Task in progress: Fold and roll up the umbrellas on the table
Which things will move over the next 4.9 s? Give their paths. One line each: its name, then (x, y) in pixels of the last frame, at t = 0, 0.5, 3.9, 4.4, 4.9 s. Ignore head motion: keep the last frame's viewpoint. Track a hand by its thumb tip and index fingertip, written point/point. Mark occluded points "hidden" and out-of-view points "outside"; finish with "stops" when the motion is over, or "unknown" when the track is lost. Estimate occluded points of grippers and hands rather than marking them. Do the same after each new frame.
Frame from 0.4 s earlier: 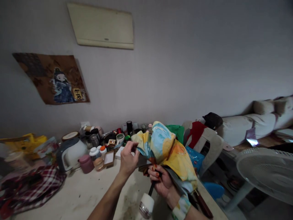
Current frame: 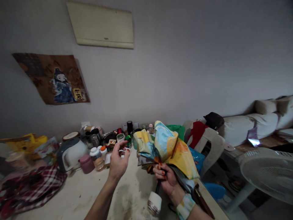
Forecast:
left hand: (129, 149)/(128, 142) (136, 151)/(138, 156) (120, 150)/(123, 132) (118, 142)/(112, 145) (131, 145)/(127, 147)
right hand: (161, 166)/(160, 169) (160, 175)/(162, 178) unknown

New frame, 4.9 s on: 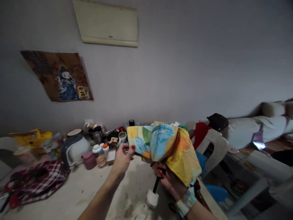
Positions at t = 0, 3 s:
left hand: (134, 144)/(129, 146) (121, 151)/(118, 152)
right hand: (156, 166)/(159, 166) (154, 170)/(157, 174)

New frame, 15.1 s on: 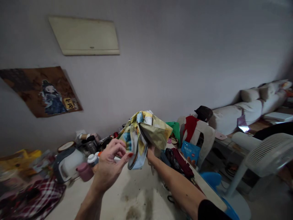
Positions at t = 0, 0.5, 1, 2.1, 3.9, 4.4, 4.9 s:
colorful yellow patterned folding umbrella: hidden hidden (147, 133) (152, 137) hidden (147, 156) (148, 158)
left hand: (133, 154)/(128, 159) (157, 152)/(159, 136) (99, 157)/(92, 156) (128, 147)/(127, 147) (167, 162)/(174, 154) (132, 138)/(131, 131) (121, 126)/(122, 127)

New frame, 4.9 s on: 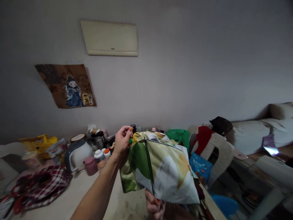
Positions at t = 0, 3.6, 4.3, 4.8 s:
colorful yellow patterned folding umbrella: (157, 168) hidden (154, 153) (158, 145)

